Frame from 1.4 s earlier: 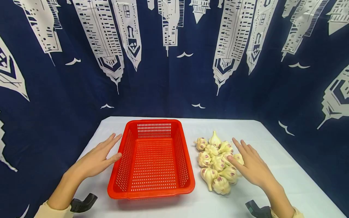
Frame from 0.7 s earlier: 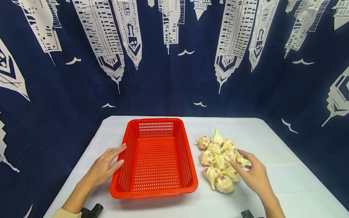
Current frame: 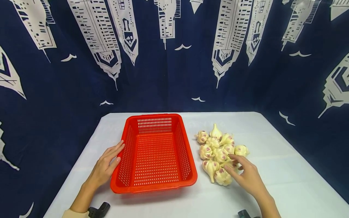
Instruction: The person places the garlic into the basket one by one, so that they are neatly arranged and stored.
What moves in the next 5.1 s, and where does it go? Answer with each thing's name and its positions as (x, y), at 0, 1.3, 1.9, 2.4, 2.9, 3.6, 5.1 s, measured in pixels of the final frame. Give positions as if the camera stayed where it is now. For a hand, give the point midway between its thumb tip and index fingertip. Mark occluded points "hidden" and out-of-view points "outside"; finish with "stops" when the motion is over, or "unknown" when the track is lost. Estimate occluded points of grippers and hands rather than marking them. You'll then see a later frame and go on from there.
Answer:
white garlic bulb: (222, 177) (222, 176) (222, 176) (222, 176) (225, 176) (226, 167) (219, 157)
right hand: (230, 162) (224, 173) (224, 174) (224, 177) (226, 176) (227, 165) (221, 154)

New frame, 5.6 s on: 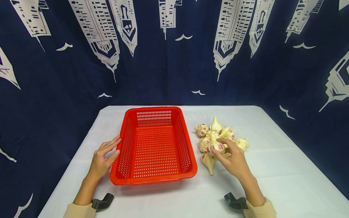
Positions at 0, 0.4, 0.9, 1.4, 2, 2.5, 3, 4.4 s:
white garlic bulb: (217, 147) (215, 144) (213, 141) (208, 136) (205, 132) (200, 130) (195, 125) (182, 114)
right hand: (219, 146) (219, 145) (217, 142) (211, 135) (207, 132) (202, 131) (197, 129) (184, 116)

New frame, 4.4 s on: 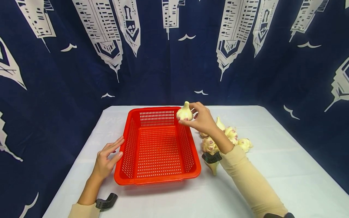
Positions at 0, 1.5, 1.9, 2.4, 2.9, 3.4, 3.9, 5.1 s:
white garlic bulb: (185, 114) (160, 107) (155, 107) (149, 108) (150, 110) (148, 115) (145, 121) (143, 130)
right hand: (187, 116) (162, 109) (156, 108) (151, 109) (152, 113) (151, 115) (149, 122) (150, 128)

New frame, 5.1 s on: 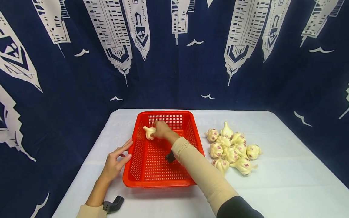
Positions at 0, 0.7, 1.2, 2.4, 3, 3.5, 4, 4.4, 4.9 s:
right hand: (156, 131) (156, 124) (157, 121) (174, 124) (189, 126) (202, 131) (215, 139) (225, 150) (227, 160)

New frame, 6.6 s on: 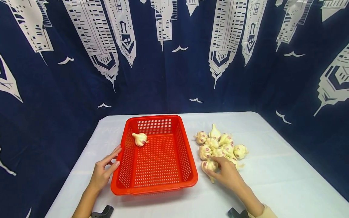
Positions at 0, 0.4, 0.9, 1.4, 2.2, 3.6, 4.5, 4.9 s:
white garlic bulb: (209, 167) (209, 167) (209, 167) (211, 159) (208, 152) (200, 145) (188, 138) (183, 133)
right hand: (212, 164) (211, 166) (211, 166) (215, 159) (211, 151) (201, 144) (190, 138) (185, 132)

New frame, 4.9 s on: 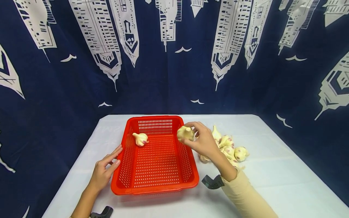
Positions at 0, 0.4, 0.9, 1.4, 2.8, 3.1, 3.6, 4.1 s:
white garlic bulb: (185, 134) (181, 129) (171, 123) (160, 122) (154, 133) (155, 135) stops
right hand: (187, 133) (183, 127) (174, 122) (163, 119) (158, 133) stops

